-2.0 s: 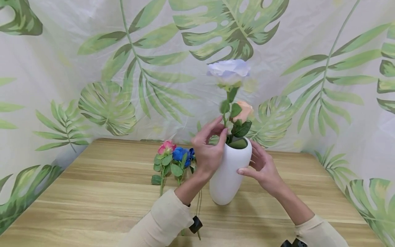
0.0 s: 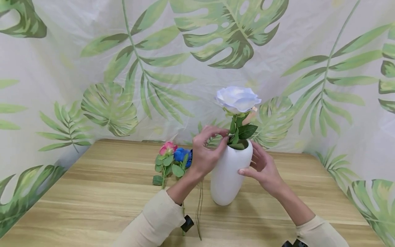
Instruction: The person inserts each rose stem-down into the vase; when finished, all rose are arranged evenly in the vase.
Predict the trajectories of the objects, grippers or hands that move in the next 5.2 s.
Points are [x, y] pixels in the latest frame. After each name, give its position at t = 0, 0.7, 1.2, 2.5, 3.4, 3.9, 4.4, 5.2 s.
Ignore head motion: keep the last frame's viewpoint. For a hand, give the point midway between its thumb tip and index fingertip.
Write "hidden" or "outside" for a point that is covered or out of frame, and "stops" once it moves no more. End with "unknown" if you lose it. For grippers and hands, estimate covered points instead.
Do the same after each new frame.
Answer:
dark blue rose with thin brown stem: [197, 153] [197, 153] [197, 153] [197, 153] [201, 145] [201, 140] [193, 131] [164, 115]
left hand: [221, 135] [207, 135] [194, 158] [193, 173] [188, 162] [184, 155] [182, 152] [168, 139]

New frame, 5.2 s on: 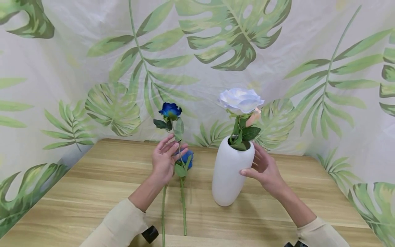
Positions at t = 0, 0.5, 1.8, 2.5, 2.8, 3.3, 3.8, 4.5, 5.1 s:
dark blue rose with thin brown stem: [170, 113] [153, 113] [126, 96] [127, 86] [136, 84] [157, 82] [178, 81] [198, 81] [208, 79]
left hand: [171, 138] [163, 133] [155, 113] [167, 111] [175, 113] [189, 115] [201, 118] [213, 122] [214, 121]

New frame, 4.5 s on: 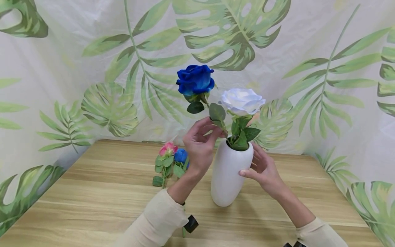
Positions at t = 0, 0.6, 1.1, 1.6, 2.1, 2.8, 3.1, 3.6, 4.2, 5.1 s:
dark blue rose with thin brown stem: [196, 82] [206, 79] [212, 83] [217, 86] [223, 90] [230, 94] [232, 97] [238, 108] [235, 119] [235, 119]
left hand: [211, 123] [213, 122] [216, 126] [216, 127] [216, 128] [222, 130] [223, 131] [225, 139] [214, 147] [172, 155]

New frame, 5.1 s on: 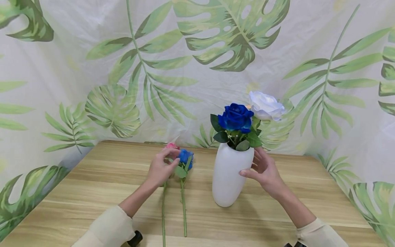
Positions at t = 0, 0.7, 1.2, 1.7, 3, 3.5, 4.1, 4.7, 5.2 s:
pink rose: [171, 147] [171, 147] [170, 152] [168, 151] [171, 126] [165, 114] [150, 102] [135, 96] [122, 96]
left hand: [174, 156] [162, 171] [162, 173] [160, 173] [161, 154] [161, 146] [157, 134] [151, 128] [145, 123]

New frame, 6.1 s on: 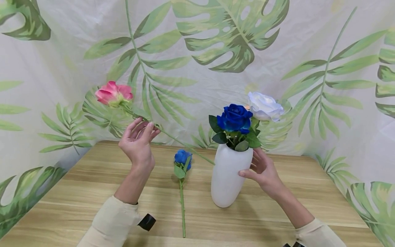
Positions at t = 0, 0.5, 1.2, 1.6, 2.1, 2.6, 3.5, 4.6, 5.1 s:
pink rose: [115, 95] [111, 94] [103, 91] [107, 87] [115, 85] [122, 79] [139, 72] [166, 57] [177, 52]
left hand: [142, 120] [144, 117] [143, 112] [150, 111] [159, 111] [167, 110] [179, 112] [191, 108] [196, 107]

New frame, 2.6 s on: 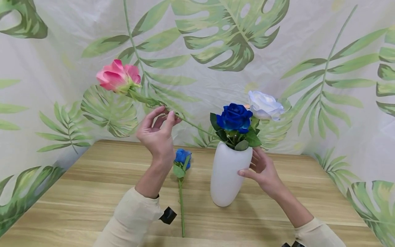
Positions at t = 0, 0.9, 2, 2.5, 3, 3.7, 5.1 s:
pink rose: [120, 78] [138, 71] [164, 56] [176, 50] [191, 42] [214, 47] [221, 67]
left hand: [165, 110] [178, 112] [190, 108] [196, 106] [203, 106] [213, 113] [212, 117]

